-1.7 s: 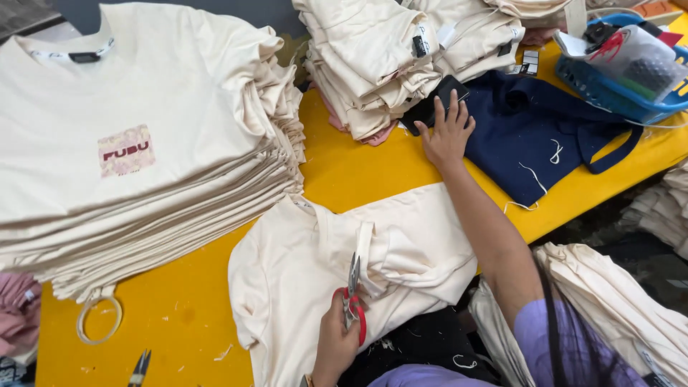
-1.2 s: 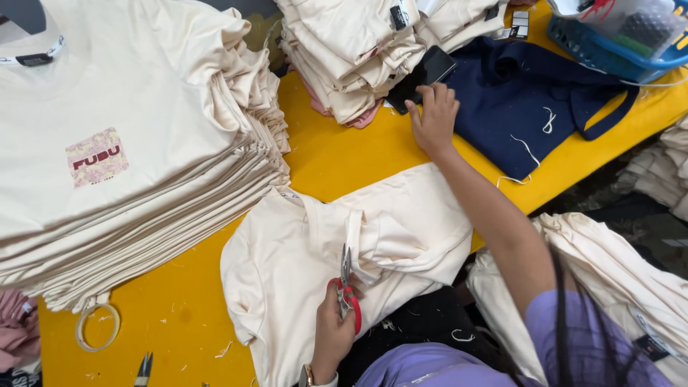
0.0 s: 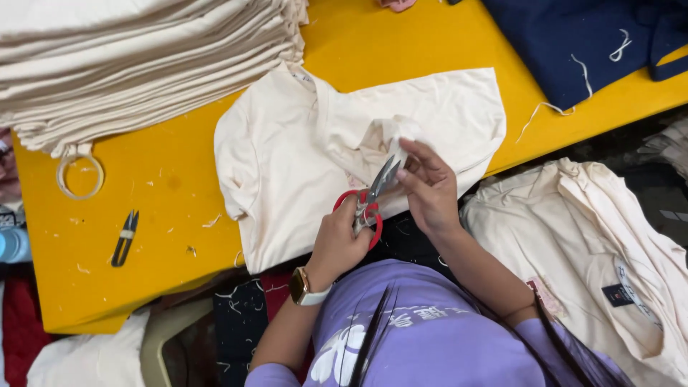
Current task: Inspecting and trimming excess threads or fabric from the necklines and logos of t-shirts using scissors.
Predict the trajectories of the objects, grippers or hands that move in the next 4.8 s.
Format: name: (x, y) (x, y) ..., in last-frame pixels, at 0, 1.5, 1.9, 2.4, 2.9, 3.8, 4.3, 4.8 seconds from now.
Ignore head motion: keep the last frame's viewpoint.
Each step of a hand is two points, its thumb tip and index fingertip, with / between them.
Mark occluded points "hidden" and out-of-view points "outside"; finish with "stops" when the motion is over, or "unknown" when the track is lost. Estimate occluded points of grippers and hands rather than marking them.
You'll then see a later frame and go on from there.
red-handled scissors: (367, 204) (376, 206) (375, 205) (375, 203) (378, 204) (381, 201) (366, 206) (366, 205)
left hand: (366, 229)/(367, 210) (369, 234)/(376, 198) (371, 234)/(377, 200) (372, 229)/(375, 204) (375, 228)/(374, 209) (378, 225)/(378, 209) (364, 233)/(363, 210) (365, 232)/(364, 210)
right hand: (397, 172)/(405, 141) (401, 179)/(421, 137) (398, 181)/(418, 137) (397, 181)/(416, 138) (402, 174)/(417, 139) (398, 177)/(415, 137) (395, 181)/(413, 134) (402, 177)/(416, 140)

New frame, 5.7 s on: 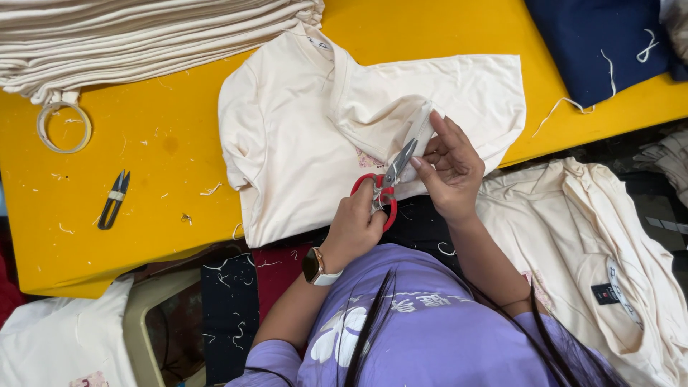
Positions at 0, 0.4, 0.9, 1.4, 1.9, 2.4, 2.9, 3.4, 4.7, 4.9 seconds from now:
red-handled scissors: (385, 188) (389, 183) (391, 181) (392, 185) (392, 187) (395, 182) (396, 175) (407, 123) (373, 137) (386, 145)
left hand: (379, 212)/(381, 194) (383, 208)/(383, 191) (385, 209)/(384, 191) (386, 212)/(385, 195) (386, 212)/(388, 196) (391, 207)/(393, 187) (391, 205)/(393, 181) (415, 139)/(408, 115) (390, 152)/(381, 139) (392, 159)/(394, 141)
right hand: (411, 158)/(438, 115) (409, 162)/(435, 116) (413, 159)/(434, 117) (418, 154)/(435, 120) (425, 153)/(442, 121) (414, 158)/(437, 114) (415, 161)/(438, 115) (462, 118)/(482, 85) (406, 155)/(417, 126) (402, 158)/(414, 134)

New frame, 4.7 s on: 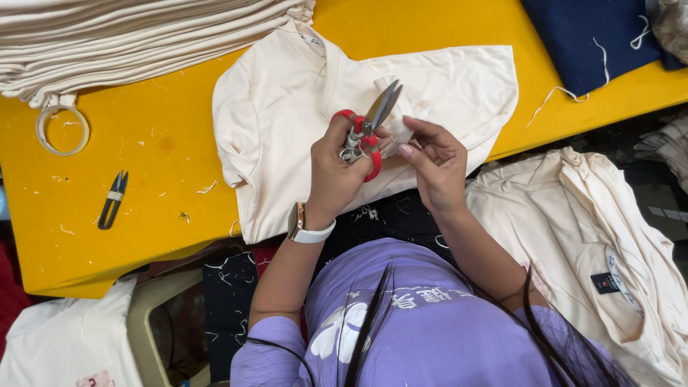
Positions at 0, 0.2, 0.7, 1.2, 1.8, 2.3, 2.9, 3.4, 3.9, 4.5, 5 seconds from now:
red-handled scissors: (364, 131) (378, 139) (367, 129) (328, 149) (334, 157) (376, 141) (352, 121) (305, 114) (273, 178) (393, 169) (394, 170)
left hand: (382, 145)/(372, 132) (384, 153)/(386, 134) (376, 148)/(371, 124) (318, 162)/(320, 139) (311, 165)/(326, 147) (375, 156)/(378, 129) (370, 146)/(366, 120) (322, 137)/(300, 109) (287, 179)/(280, 156) (387, 193)/(393, 156) (388, 195)/(393, 166)
right hand: (400, 149)/(410, 120) (396, 151)/(406, 127) (393, 152)/(403, 121) (395, 151)/(403, 117) (400, 149)/(405, 117) (400, 148)/(407, 117) (400, 151)/(408, 116) (420, 141)/(420, 106) (427, 133)/(453, 81) (424, 142)/(464, 94) (423, 143)/(463, 96)

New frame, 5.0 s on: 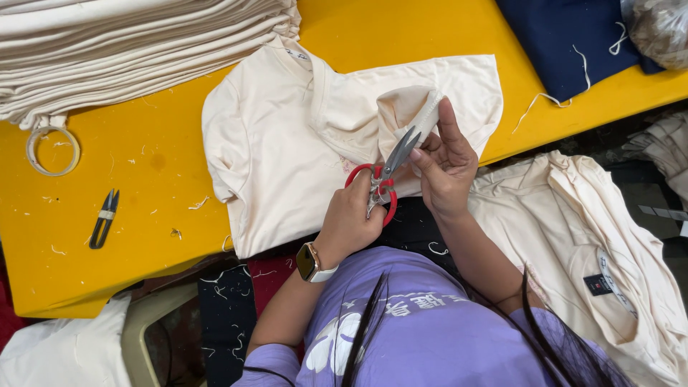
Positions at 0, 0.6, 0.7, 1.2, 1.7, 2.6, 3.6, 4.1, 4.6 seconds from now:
red-handled scissors: (382, 182) (374, 178) (379, 178) (381, 180) (381, 180) (400, 136) (372, 181) (361, 182) (209, 156)
left hand: (376, 206)/(380, 178) (373, 199)/(374, 175) (372, 204)/(374, 177) (374, 205)/(377, 180) (374, 208)/(381, 182) (388, 149)/(388, 122) (374, 198)/(373, 179) (372, 197)/(377, 178) (227, 169)/(209, 151)
right hand: (409, 154)/(446, 108) (412, 149)/(450, 97) (411, 150)/(451, 98) (414, 152)/(447, 106) (411, 151)/(445, 105) (420, 141)/(425, 132) (403, 152)/(419, 121) (402, 151)/(419, 119) (435, 133)/(452, 91)

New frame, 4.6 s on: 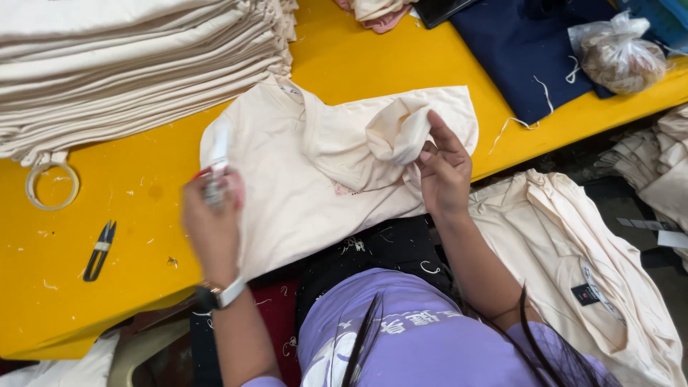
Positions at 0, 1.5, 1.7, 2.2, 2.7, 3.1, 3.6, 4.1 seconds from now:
red-handled scissors: (218, 177) (230, 221) (230, 221) (230, 221) (230, 221) (168, 203) (154, 210) (379, 220)
left hand: (227, 194)/(210, 178) (385, 127)/(393, 113) (391, 161)/(402, 146) (362, 142)/(374, 134) (515, 55)/(510, 53) (157, 206)/(129, 203) (154, 217)/(133, 224) (365, 239)/(366, 221)
right hand: (421, 155)/(433, 117) (526, 152)/(528, 142) (533, 156)/(538, 150) (493, 176)/(483, 170) (447, 167)/(471, 139) (417, 173)/(438, 121) (411, 176)/(419, 142) (417, 181)/(434, 149)

